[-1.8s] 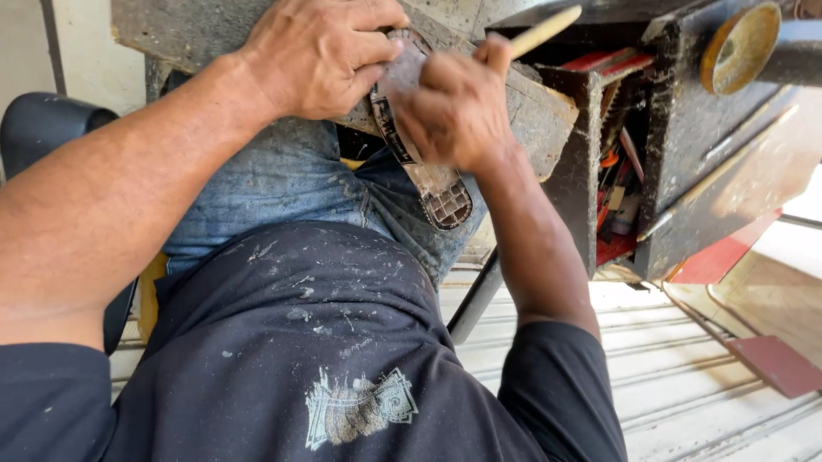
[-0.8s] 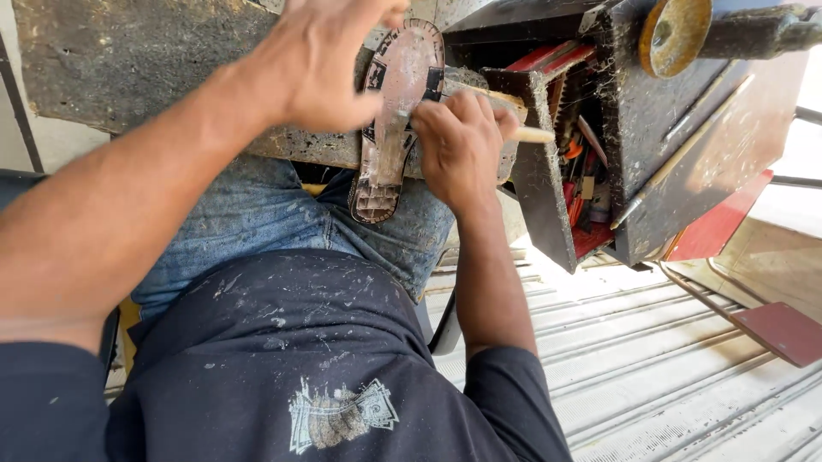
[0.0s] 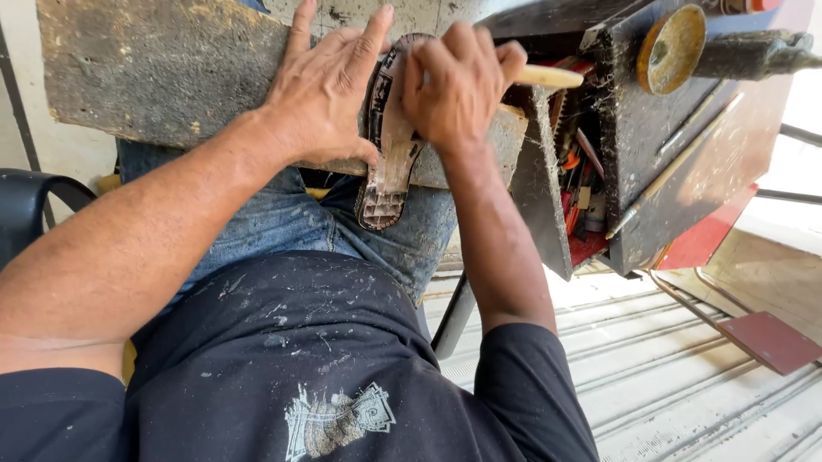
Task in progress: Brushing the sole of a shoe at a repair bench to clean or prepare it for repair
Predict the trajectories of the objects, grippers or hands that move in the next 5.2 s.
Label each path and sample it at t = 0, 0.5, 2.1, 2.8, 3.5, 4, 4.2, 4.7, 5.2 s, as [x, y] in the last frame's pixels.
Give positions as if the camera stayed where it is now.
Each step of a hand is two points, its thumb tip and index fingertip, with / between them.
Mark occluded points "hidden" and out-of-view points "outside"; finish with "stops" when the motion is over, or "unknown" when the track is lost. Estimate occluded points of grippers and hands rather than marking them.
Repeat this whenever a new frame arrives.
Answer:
brown shoe sole with grid heel: [393, 135] [393, 134] hidden [397, 102] [396, 89] [392, 89] [386, 95] [383, 92] [384, 101]
wooden-handled brush: [529, 76] [529, 72] [482, 165] [525, 175] [491, 131] [490, 147] [498, 135] [505, 128] [495, 148]
right hand: [412, 44]/[424, 66] [414, 45]/[426, 63] [394, 183]/[407, 203] [444, 153]/[439, 151] [378, 118]/[390, 137] [384, 116]/[387, 122] [389, 98]/[396, 105] [391, 102]/[401, 117] [378, 125]/[393, 147]

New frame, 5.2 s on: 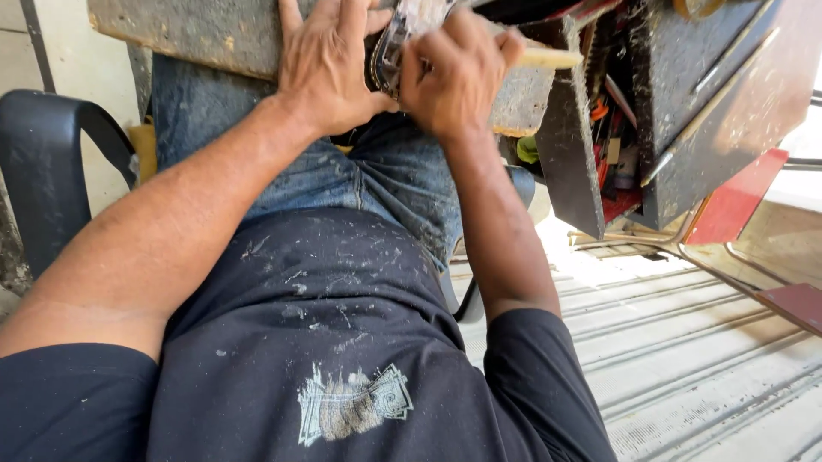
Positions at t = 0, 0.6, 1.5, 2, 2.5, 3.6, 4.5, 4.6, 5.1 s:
brown shoe sole with grid heel: [414, 21] [408, 25] [411, 8] [415, 16] [411, 16] [404, 3] outside outside outside
wooden-handled brush: [532, 56] [529, 49] [537, 47] [527, 54] [525, 17] [511, 31] outside outside [535, 30]
left hand: [397, 106]/[374, 8] [403, 114]/[372, 5] [399, 111]/[372, 22] [400, 109]/[375, 23] [413, 115]/[379, 23] [376, 61]/outside [392, 95]/outside [394, 94]/outside [397, 90]/outside
right hand: [409, 42]/[425, 66] [411, 47]/[420, 71] [421, 22]/[434, 42] [405, 46]/[423, 72] [402, 56]/[420, 75] [380, 27]/[392, 46] [380, 28]/[408, 45] [385, 32]/[405, 50] [403, 9]/[415, 22]

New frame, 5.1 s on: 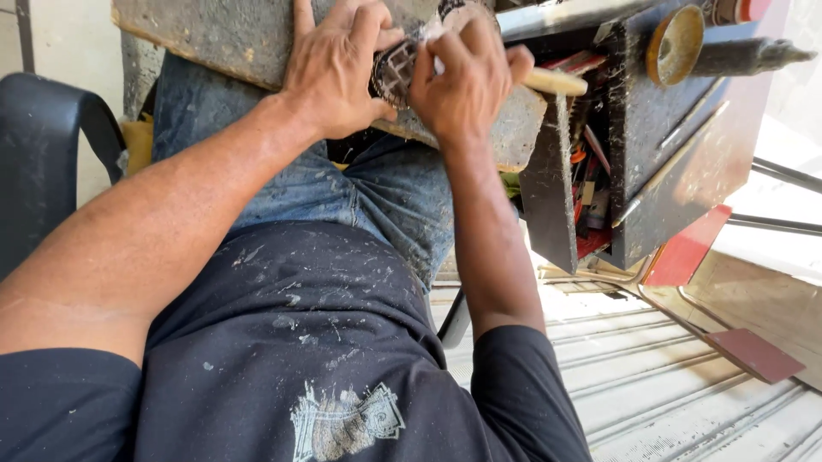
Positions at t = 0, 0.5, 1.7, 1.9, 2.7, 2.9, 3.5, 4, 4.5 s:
brown shoe sole with grid heel: [433, 36] [423, 37] [415, 78] [411, 81] [413, 84] [414, 75] [409, 44] [405, 40] [401, 40]
wooden-handled brush: [536, 80] [515, 49] [471, 41] [467, 27] [464, 7] [495, 61] [508, 81] [508, 89] [487, 81]
left hand: [402, 116]/[381, 28] [378, 104]/[393, 23] [350, 114]/outside [350, 122]/[335, 6] [348, 125]/[335, 12] [359, 123]/[331, 14] [387, 123]/[341, 52] [391, 110]/[342, 48] [370, 85]/[340, 52]
right hand: [418, 45]/[428, 58] [397, 62]/[409, 80] [345, 52]/[355, 62] [337, 57]/[358, 70] [341, 65]/[369, 77] [370, 33]/[381, 53] [399, 48]/[404, 60] [391, 53]/[395, 68] [361, 64]/[375, 82]

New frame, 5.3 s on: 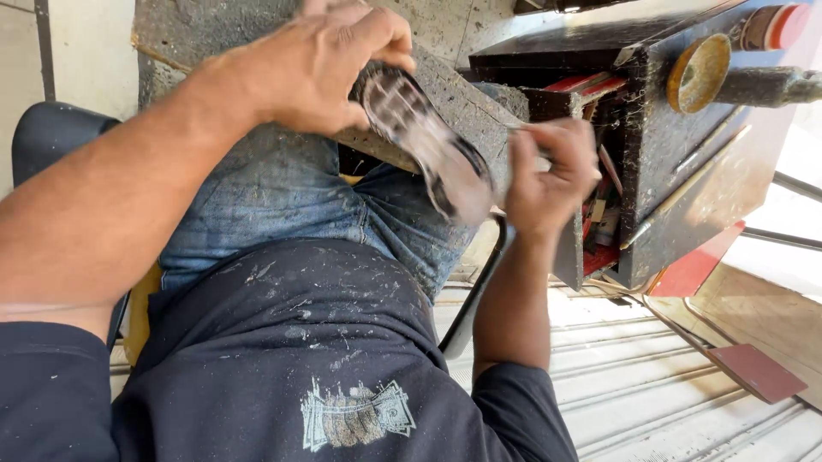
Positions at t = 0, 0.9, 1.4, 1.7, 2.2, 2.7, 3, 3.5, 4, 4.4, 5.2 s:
brown shoe sole with grid heel: [426, 139] [407, 132] [416, 151] [421, 150] [429, 144] [421, 145] [419, 144] [416, 147] [419, 145] [415, 146] [423, 149]
wooden-handled brush: [546, 139] [511, 78] [499, 38] [502, 24] [528, 183] [555, 93] [550, 91] [546, 102] [556, 70] [549, 90] [527, 138]
left hand: [360, 130]/[398, 53] [356, 123]/[384, 23] [362, 131]/[383, 33] [364, 127]/[387, 28] [398, 74]/[476, 47] [398, 111]/[460, 23] [399, 109]/[452, 58] stops
right hand: [521, 130]/[518, 139] [383, 64]/[397, 88] [375, 80]/[395, 96] [376, 88]/[402, 100] [451, 164]/[455, 175] [458, 68]/[449, 80] [435, 96]/[446, 112] [432, 108]/[444, 124] [438, 85]/[452, 109] [435, 104]/[452, 131] [424, 147]/[439, 167]

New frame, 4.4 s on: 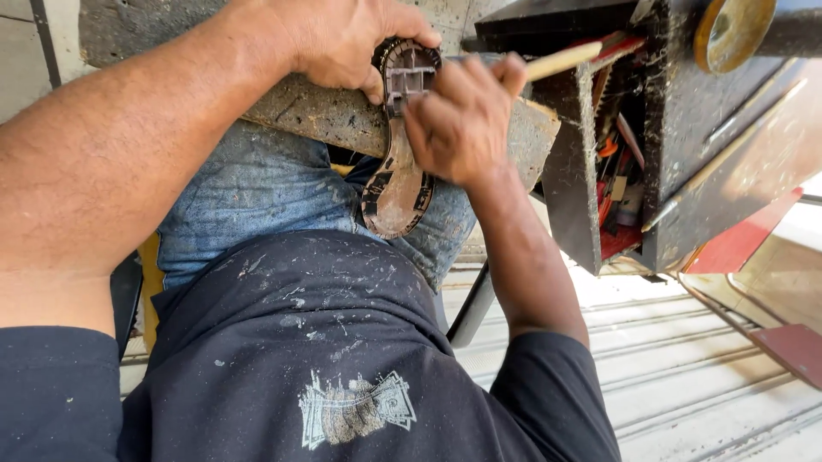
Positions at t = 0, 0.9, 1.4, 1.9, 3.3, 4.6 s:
brown shoe sole with grid heel: [401, 139] [408, 142] [412, 144] [431, 83] [426, 88] [427, 97]
wooden-handled brush: [536, 69] [516, 124] [556, 199] [531, 167] [566, 43] [556, 88]
right hand: [409, 95]/[431, 123] [404, 141]/[422, 162] [466, 180]/[473, 182] [442, 148]/[445, 148] [443, 35]/[460, 65] [441, 78]/[454, 98]

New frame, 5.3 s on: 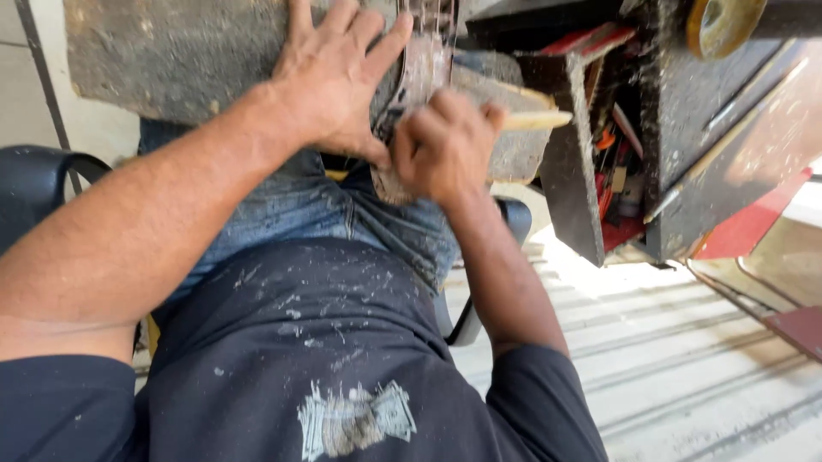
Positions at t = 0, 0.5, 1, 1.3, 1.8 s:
wooden-handled brush: [514, 121] [521, 122] [548, 80] [553, 59] [556, 4]
right hand: [405, 119]/[416, 138] [420, 107]/[424, 127] [434, 57]/[446, 76] [437, 38]/[451, 65] [435, 14]/[453, 38]

